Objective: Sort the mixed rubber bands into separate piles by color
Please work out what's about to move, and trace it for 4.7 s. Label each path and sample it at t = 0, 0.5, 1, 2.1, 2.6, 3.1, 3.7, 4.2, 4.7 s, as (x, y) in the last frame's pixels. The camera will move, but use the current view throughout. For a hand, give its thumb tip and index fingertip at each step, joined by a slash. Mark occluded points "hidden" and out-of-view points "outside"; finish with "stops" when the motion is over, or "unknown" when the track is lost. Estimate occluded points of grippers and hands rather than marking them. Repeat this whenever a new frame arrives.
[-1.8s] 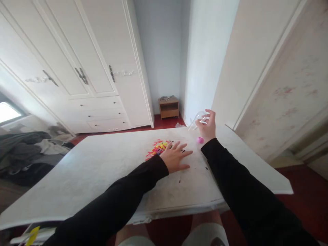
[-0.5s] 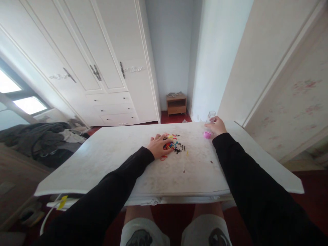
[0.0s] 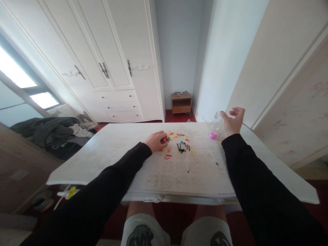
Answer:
pile of multicolored rubber bands: (166, 141) (132, 137) (127, 146) (127, 146) (127, 146) (127, 146) (129, 145) (127, 146) (126, 146)
left hand: (167, 142)/(165, 142) (136, 138)/(132, 138) (130, 137)/(133, 135) (177, 158)/(180, 142) (181, 147)/(185, 141) (192, 146)/(190, 137) (156, 142)/(153, 140) (193, 144)/(191, 136) (156, 142)/(153, 133)
right hand: (220, 113)/(232, 110) (221, 114)/(231, 111) (220, 115)/(229, 112) (197, 122)/(197, 124) (200, 121)/(200, 124) (200, 122)/(200, 125) stops

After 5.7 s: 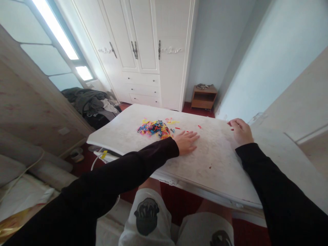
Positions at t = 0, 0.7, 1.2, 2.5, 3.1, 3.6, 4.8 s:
pile of multicolored rubber bands: (155, 128) (158, 129) (152, 129) (150, 130) (148, 129) (142, 127) hidden
left hand: (194, 143)/(197, 135) (155, 123)/(158, 120) (143, 118)/(147, 117) (142, 118)/(144, 118) (142, 118)/(143, 119) (142, 117)/(142, 119) (158, 129)/(162, 126)
right hand: (231, 121)/(228, 125) (195, 129)/(194, 127) (163, 122)/(163, 121) (159, 111)/(158, 115) (157, 111)/(155, 113) unknown

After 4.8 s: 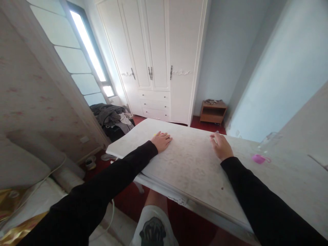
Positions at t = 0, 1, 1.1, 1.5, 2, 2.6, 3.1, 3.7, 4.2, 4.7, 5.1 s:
pile of multicolored rubber bands: hidden (162, 143) (162, 143) (161, 142) (162, 141) (156, 139) (160, 143) (158, 141) stops
left hand: (169, 143)/(172, 140) (166, 139)/(166, 139) (165, 136)/(165, 137) (162, 133)/(163, 135) (163, 140)/(164, 138) (176, 143)/(178, 137) (162, 134)/(162, 134) (160, 139)/(160, 138) (158, 134)/(158, 135) (169, 134)/(168, 135) (201, 135)/(197, 136)
right hand: (211, 139)/(209, 139) (209, 139)/(209, 142) (209, 139)/(208, 142) (208, 140)/(209, 144) (208, 140)/(208, 145) (208, 140)/(208, 145) (208, 141)/(207, 146) (209, 141)/(207, 146) (209, 141)/(208, 146) (209, 141)/(208, 146) (202, 141)/(204, 138)

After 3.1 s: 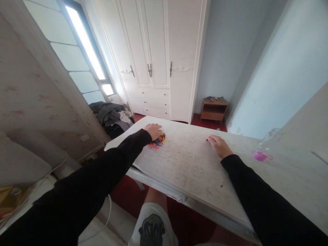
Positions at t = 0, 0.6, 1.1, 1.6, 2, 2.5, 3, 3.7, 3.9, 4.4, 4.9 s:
left hand: (161, 131)/(161, 131) (158, 136)/(159, 135) (156, 131)/(156, 132) (168, 131)/(167, 133) (201, 132)/(197, 133) (197, 132)/(194, 133) (194, 131)/(191, 132) (191, 135)/(191, 136) (192, 136)/(192, 138) (159, 132)/(161, 130) (159, 132)/(163, 129)
right hand: (208, 137)/(207, 143) (208, 138)/(207, 143) (209, 138)/(207, 143) (209, 137)/(207, 142) (202, 137)/(204, 135) (198, 135)/(197, 134) (197, 134)/(196, 135) (202, 138)/(199, 138) stops

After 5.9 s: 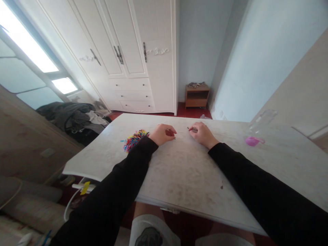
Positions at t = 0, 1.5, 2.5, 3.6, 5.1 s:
yellow rubber band: hidden hidden (154, 124) (185, 161) (184, 161)
left hand: (175, 138)/(176, 135) (137, 133)/(143, 127) (152, 127)/(158, 121) (183, 162)/(189, 155) (141, 131)/(146, 125)

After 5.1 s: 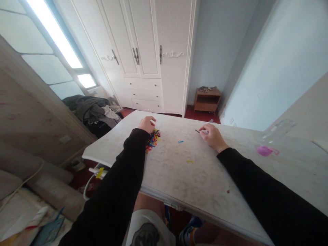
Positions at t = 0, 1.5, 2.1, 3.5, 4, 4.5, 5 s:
black rubber band: (197, 131) (197, 131) (197, 131) (197, 130) (197, 130) (197, 130) (186, 134)
left hand: (152, 128)/(156, 123) (158, 133)/(160, 132) (158, 131)/(159, 131) (159, 136)/(160, 135) (160, 132)/(162, 129) (171, 129)/(169, 127) (188, 138)/(183, 132)
right hand: (201, 132)/(199, 132) (201, 132)/(199, 134) (200, 132)/(199, 134) (200, 133)/(199, 135) (200, 133)/(199, 135) (200, 132)/(199, 134) (187, 139)/(186, 137)

